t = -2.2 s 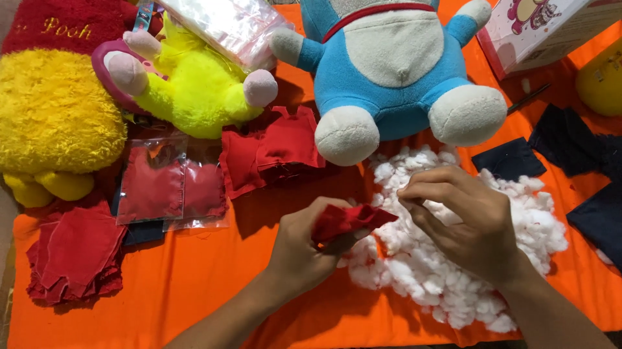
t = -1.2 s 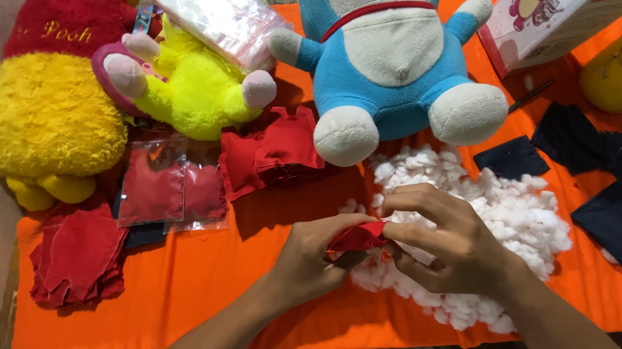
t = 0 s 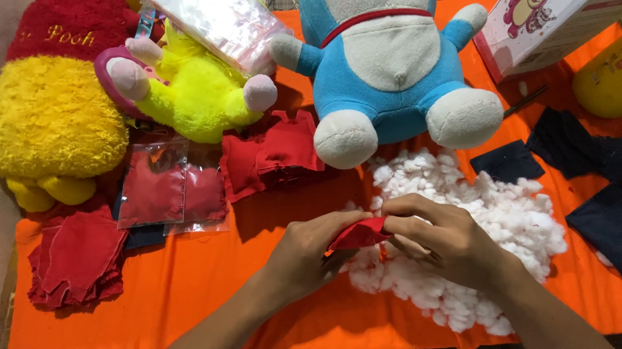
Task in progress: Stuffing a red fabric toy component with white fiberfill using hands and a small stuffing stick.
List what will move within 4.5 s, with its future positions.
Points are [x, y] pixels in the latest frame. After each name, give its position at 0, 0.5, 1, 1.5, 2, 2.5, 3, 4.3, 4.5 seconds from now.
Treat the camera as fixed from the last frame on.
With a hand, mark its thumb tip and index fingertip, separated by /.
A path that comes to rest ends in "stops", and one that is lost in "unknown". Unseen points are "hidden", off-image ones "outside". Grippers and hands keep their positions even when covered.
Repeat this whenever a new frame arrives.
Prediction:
red fabric pouch: [360, 234] [365, 240] [363, 247] [369, 250] [360, 237] [361, 235] [369, 229] [352, 213] [349, 213]
left hand: [362, 246]/[367, 215] [363, 247]/[369, 222] [371, 261]/[368, 241] [371, 270]/[352, 252] [362, 248]/[362, 230] [359, 241]/[363, 227] [353, 229]/[359, 223] [356, 223]/[349, 210] [356, 225]/[352, 208]
right hand: [387, 236]/[382, 223] [389, 252]/[384, 238] [383, 272]/[375, 261] [382, 288]/[380, 262] [392, 248]/[386, 234] [384, 255]/[382, 234] [389, 248]/[393, 225] [462, 226]/[467, 239] [390, 227]/[384, 201]

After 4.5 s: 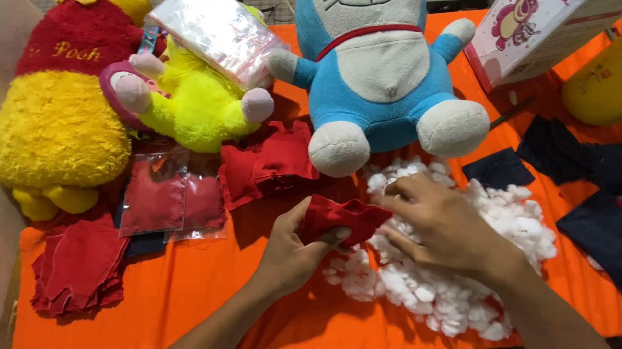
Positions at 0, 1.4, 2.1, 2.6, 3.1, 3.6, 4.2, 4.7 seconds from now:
red fabric pouch: [342, 220] [340, 225] [346, 226] [348, 228] [350, 236] [351, 238] stops
white fiberfill tuft: hidden hidden hidden [381, 209] [377, 224] hidden hidden hidden
left hand: [349, 231]/[345, 215] [346, 232]/[340, 221] [350, 235]/[344, 228] [352, 237]/[346, 231] [358, 246]/[355, 237] [360, 249]/[356, 234] [361, 249]/[354, 236] [362, 256]/[363, 241]
right hand: [383, 233]/[377, 208] [385, 222]/[368, 205] [391, 219]/[382, 211] [400, 212]/[386, 208] [386, 236]/[387, 221] [379, 256]/[369, 228] [378, 247]/[371, 228] [379, 245]/[371, 239]

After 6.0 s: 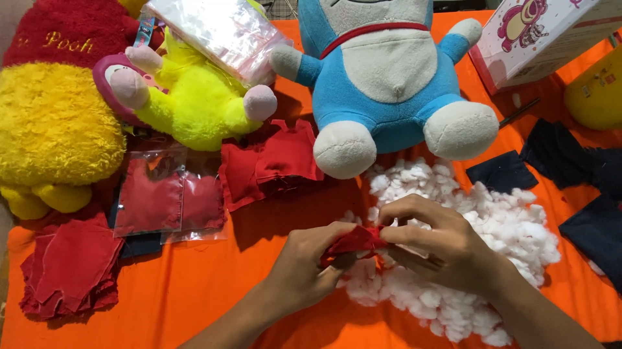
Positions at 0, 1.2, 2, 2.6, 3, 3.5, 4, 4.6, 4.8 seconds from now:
left hand: [357, 254]/[364, 233] [354, 252]/[366, 227] [361, 254]/[373, 225] [364, 255]/[367, 236] [362, 256]/[360, 248] [362, 258]/[359, 254] [362, 252]/[359, 247] [361, 251]/[369, 238] [362, 251]/[370, 238]
right hand: [380, 249]/[381, 236] [384, 245]/[383, 229] [386, 245]/[386, 224] [383, 252]/[377, 237] [389, 255]/[378, 239] [401, 248]/[385, 240] [394, 220]/[383, 203] [380, 234]/[371, 220] [377, 242]/[370, 221]

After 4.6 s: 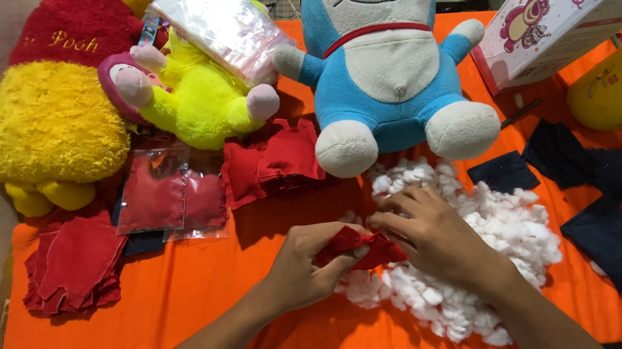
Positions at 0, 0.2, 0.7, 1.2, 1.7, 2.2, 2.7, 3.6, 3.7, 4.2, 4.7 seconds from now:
right hand: [381, 233]/[372, 219] [378, 241]/[370, 220] [381, 235]/[371, 219] [382, 258]/[378, 230] [382, 235]/[371, 219] [380, 262]/[385, 233] [389, 241]/[393, 242] [391, 222]/[392, 211] [394, 218]/[392, 209] [390, 226]/[385, 216] [389, 234]/[384, 216]

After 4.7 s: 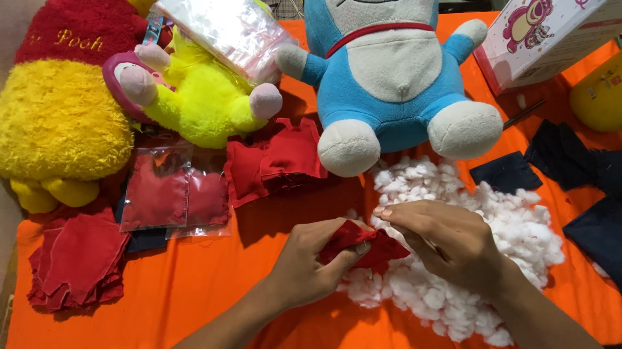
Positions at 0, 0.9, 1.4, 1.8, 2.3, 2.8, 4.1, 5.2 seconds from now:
white fiberfill tuft: [385, 213] [380, 226] [381, 234] hidden hidden hidden hidden hidden
left hand: [366, 246]/[368, 237] [366, 245]/[368, 232] [370, 253]/[366, 229] [361, 250]/[364, 234] [366, 248]/[365, 230] [364, 254]/[361, 244] [361, 240]/[360, 227] [367, 252]/[375, 237]
right hand: [391, 233]/[386, 214] [393, 237]/[389, 225] [387, 243]/[383, 231] [385, 250]/[378, 235] [383, 251]/[378, 234] [393, 253]/[375, 251] [382, 230]/[374, 218] [382, 231]/[379, 215]

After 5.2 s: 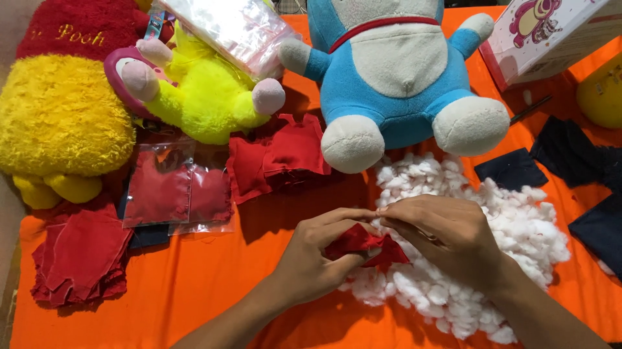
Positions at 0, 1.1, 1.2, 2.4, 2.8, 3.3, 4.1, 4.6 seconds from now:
left hand: [370, 250]/[378, 234] [373, 248]/[378, 236] [374, 249]/[381, 232] [377, 255]/[374, 238] [367, 248]/[371, 226] [362, 249]/[372, 223] [360, 251]/[373, 224] [353, 248]/[371, 222]
right hand: [385, 228]/[383, 212] [438, 180]/[457, 160] [431, 188]/[450, 169] [388, 250]/[378, 236] [381, 251]/[378, 231] [386, 245]/[383, 226] [389, 246]/[392, 238] [390, 253]/[385, 242]

